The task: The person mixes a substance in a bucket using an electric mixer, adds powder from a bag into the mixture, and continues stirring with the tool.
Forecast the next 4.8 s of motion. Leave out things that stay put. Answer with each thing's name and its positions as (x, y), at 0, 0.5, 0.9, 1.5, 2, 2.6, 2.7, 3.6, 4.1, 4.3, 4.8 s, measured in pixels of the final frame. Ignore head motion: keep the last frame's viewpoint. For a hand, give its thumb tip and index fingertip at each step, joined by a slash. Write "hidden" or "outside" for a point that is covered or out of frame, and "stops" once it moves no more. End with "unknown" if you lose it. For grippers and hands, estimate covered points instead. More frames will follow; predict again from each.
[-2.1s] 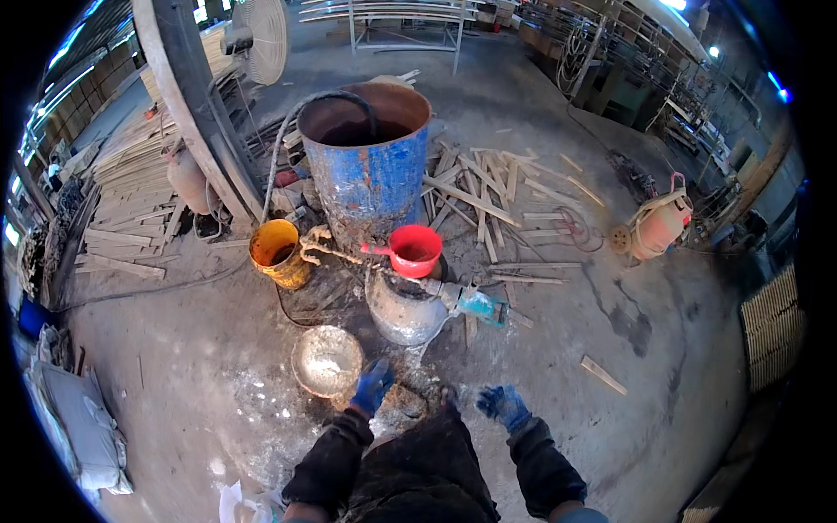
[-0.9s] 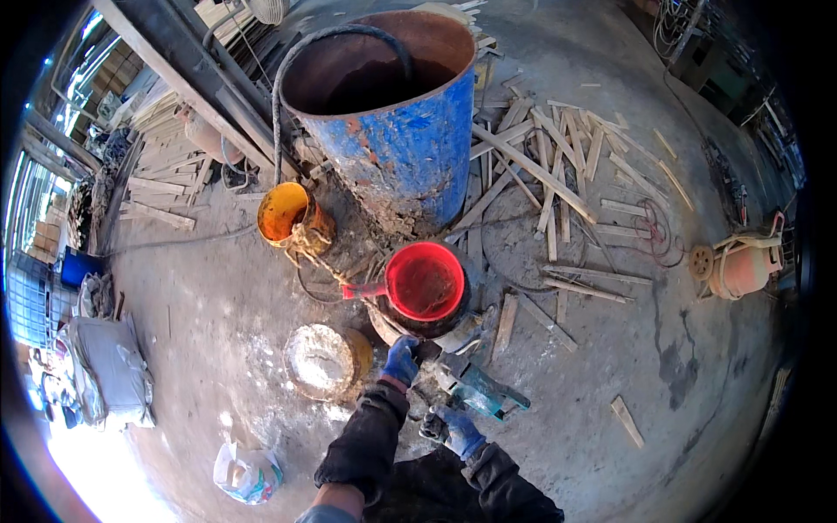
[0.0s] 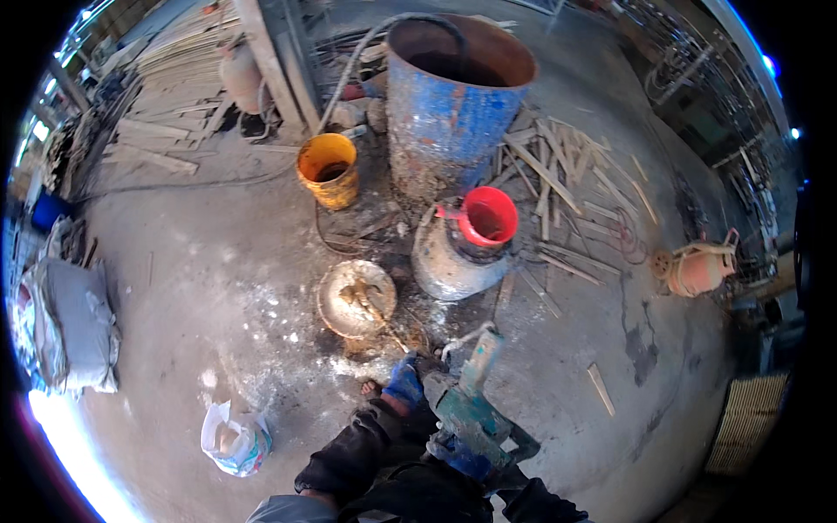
teal electric paddle mixer: (455, 405) (453, 412) (446, 401) (407, 374) (364, 359) (363, 350) (361, 349) stops
left hand: (439, 372)/(440, 368) (428, 379)/(435, 371) (427, 372)/(432, 366) (403, 406)/(398, 385) (360, 387)/(354, 380) (363, 378)/(356, 372) (362, 377)/(355, 372) (360, 377)/(353, 372) stops
right hand: (437, 447)/(440, 440) (535, 389)/(531, 359) (464, 366)/(464, 362) (441, 362)/(426, 351) (393, 363)/(392, 355) (384, 350)/(388, 347) (383, 350)/(388, 347) (381, 350)/(386, 348) stops

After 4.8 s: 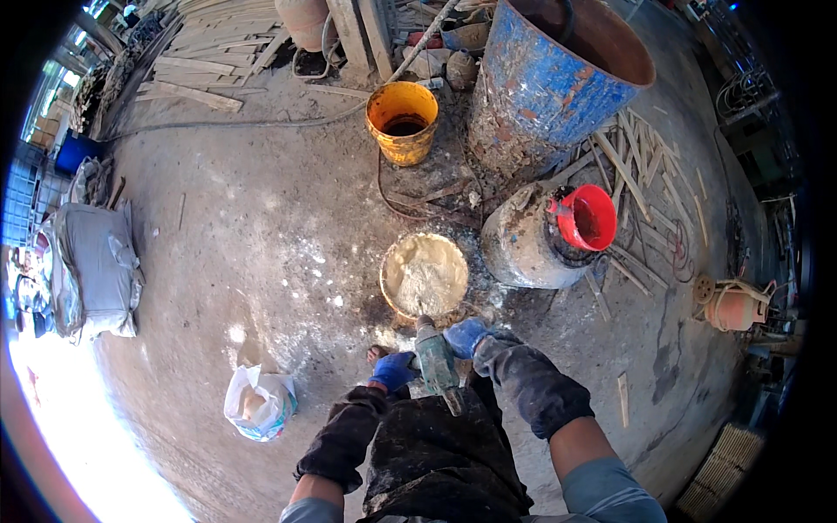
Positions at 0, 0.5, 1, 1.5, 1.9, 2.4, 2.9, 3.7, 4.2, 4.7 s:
teal electric paddle mixer: (430, 344) (428, 347) (426, 347) (426, 352) (428, 357) (436, 363) (440, 368) (431, 368) (429, 363) (429, 359)
left hand: (421, 371)/(413, 361) (419, 373)/(411, 363) (418, 376)/(411, 367) (420, 381)/(412, 371) (419, 384)/(412, 374) (426, 389)/(420, 379) (429, 393)/(422, 384) (420, 394)/(414, 382) (417, 387)/(409, 380) (415, 385)/(405, 376)
right hand: (449, 343)/(454, 340) (448, 347)/(452, 343) (446, 345)/(449, 342) (445, 348)/(449, 343) (445, 350)/(449, 347) (455, 356)/(458, 352) (460, 366)/(465, 362) (453, 368)/(459, 364) (448, 364)/(455, 359) (447, 362)/(455, 356)

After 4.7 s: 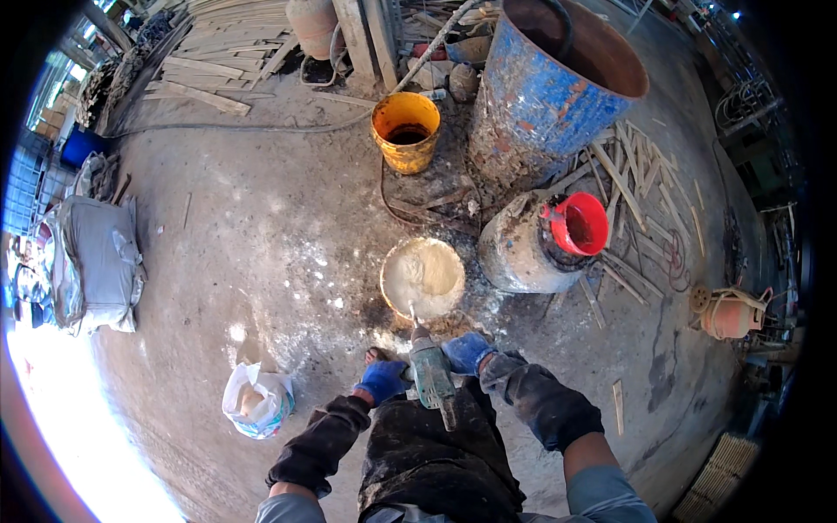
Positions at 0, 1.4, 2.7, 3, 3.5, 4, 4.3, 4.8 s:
teal electric paddle mixer: (426, 357) (440, 365) (445, 368) (439, 362) (441, 362) (436, 355) (445, 354) (448, 366)
left hand: (412, 381)/(403, 373) (428, 392)/(418, 382) (433, 393)/(426, 382) (423, 388)/(416, 381) (423, 385)/(414, 379) (419, 381)/(411, 370) (427, 377)/(419, 368) (429, 387)/(422, 381)
right hand: (443, 360)/(451, 355) (459, 371)/(464, 363) (466, 371)/(472, 361) (459, 366)/(466, 358) (460, 363)/(465, 357) (456, 359)/(462, 353) (463, 355)/(468, 350) (467, 367)/(472, 361)

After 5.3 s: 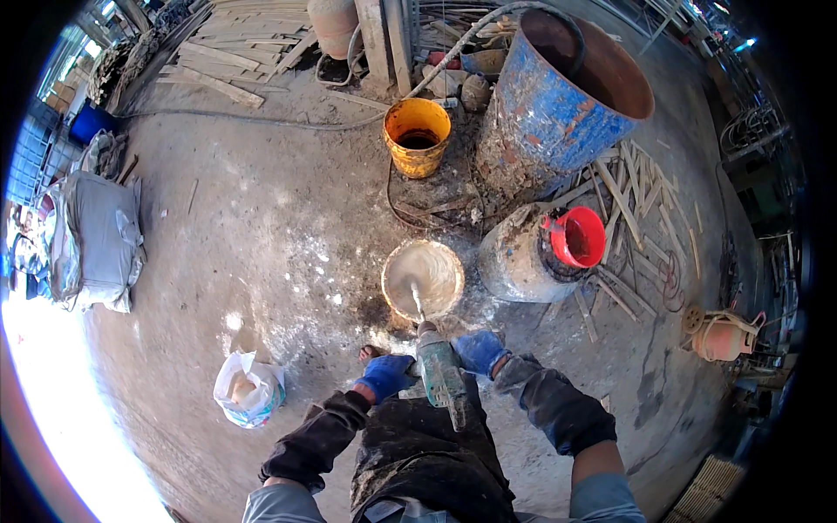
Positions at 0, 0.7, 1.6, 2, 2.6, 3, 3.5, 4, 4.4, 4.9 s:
teal electric paddle mixer: (435, 352) (448, 345) (441, 368) (433, 362) (438, 360) (431, 358) (445, 345) (465, 347) (464, 357) (452, 368)
left hand: (419, 379)/(410, 370) (433, 374)/(425, 362) (426, 396)/(420, 384) (414, 386)/(407, 374) (417, 383)/(411, 372) (410, 381)/(404, 372) (427, 371)/(418, 361) (446, 375)/(438, 364) (446, 387)/(442, 373) (432, 397)/(431, 381)
right hand: (456, 354)/(460, 349) (471, 343)/(472, 339) (464, 368)/(468, 362) (452, 365)/(458, 359) (457, 362)/(464, 356) (452, 366)/(458, 359) (469, 345)/(470, 340) (488, 344)/(489, 340) (488, 352)/(489, 349) (475, 362)/(477, 358)

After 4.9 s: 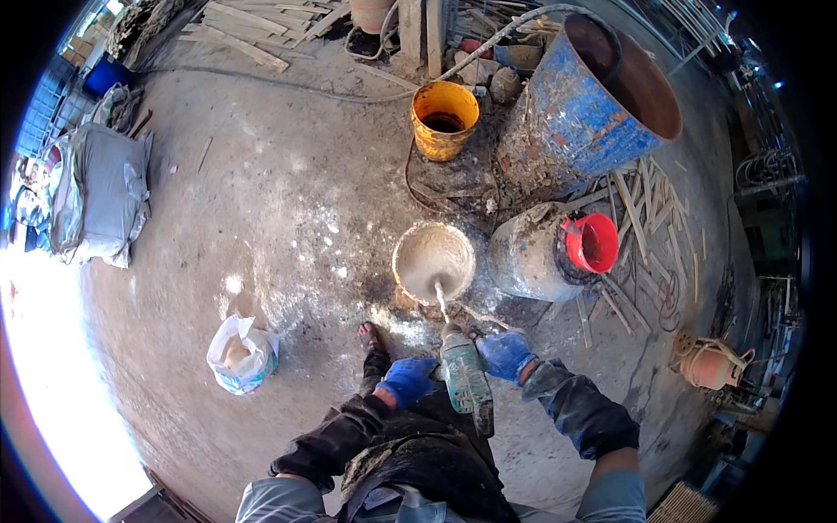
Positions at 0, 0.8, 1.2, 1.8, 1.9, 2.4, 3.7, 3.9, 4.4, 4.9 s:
teal electric paddle mixer: (459, 354) (446, 343) (472, 342) (437, 350) (445, 345) (451, 360) (457, 330) (465, 337) (444, 355) (442, 360)
left hand: (436, 382)/(436, 365) (427, 366)/(420, 355) (452, 366)/(445, 353) (418, 374)/(412, 363) (424, 369)/(418, 358) (427, 382)/(423, 370) (437, 352)/(428, 337) (442, 357)/(435, 344) (421, 370)/(418, 359) (417, 381)/(415, 369)
right hand: (483, 351)/(485, 348) (471, 348)/(473, 342) (496, 345)/(498, 341) (461, 356)/(465, 351) (468, 351)/(471, 347) (476, 365)/(478, 363) (483, 337)/(485, 331) (490, 343)/(491, 334) (467, 365)/(472, 360) (466, 367)/(468, 365)

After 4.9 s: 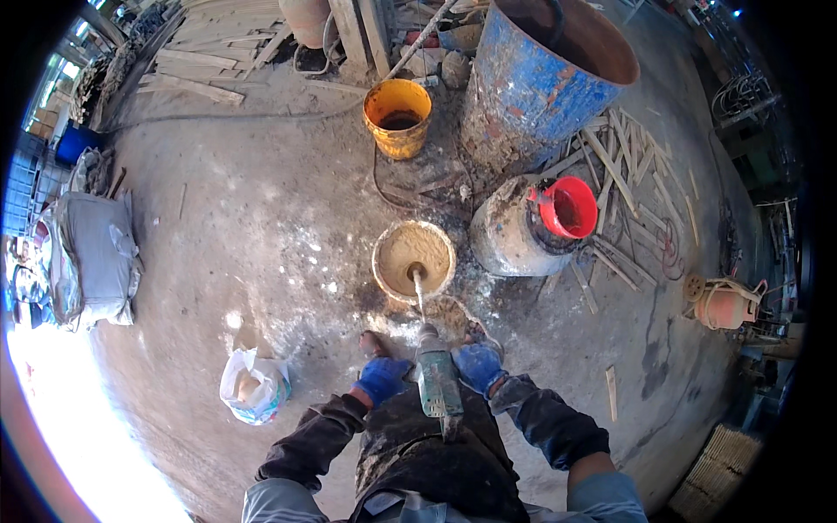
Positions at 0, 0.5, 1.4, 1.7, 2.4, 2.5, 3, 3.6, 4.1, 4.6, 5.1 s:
teal electric paddle mixer: (434, 357) (437, 363) (415, 354) (417, 342) (382, 361) stops
red-handled scoop: hidden hidden hidden hidden (251, 381) (253, 385) (260, 404) (277, 400) (269, 407) hidden hidden
left hand: (410, 382)/(406, 371) (411, 384)/(410, 376) (393, 364)/(392, 349) (323, 379)/(304, 368) (253, 407)/(245, 406) (248, 413)/(244, 411) (236, 419)/(233, 415) (235, 419)/(233, 416) (236, 420)/(233, 417) (246, 409)/(242, 411) (250, 424)/(251, 422)
right hand: (458, 360)/(459, 358) (460, 369)/(462, 364) (427, 350)/(430, 347) (430, 350)/(430, 340) (256, 392)/(259, 387) (256, 392)/(260, 386) (258, 407)/(268, 406) (277, 409)/(285, 402) (275, 408)/(276, 404) (259, 415)/(262, 407) (263, 403)/(265, 401)

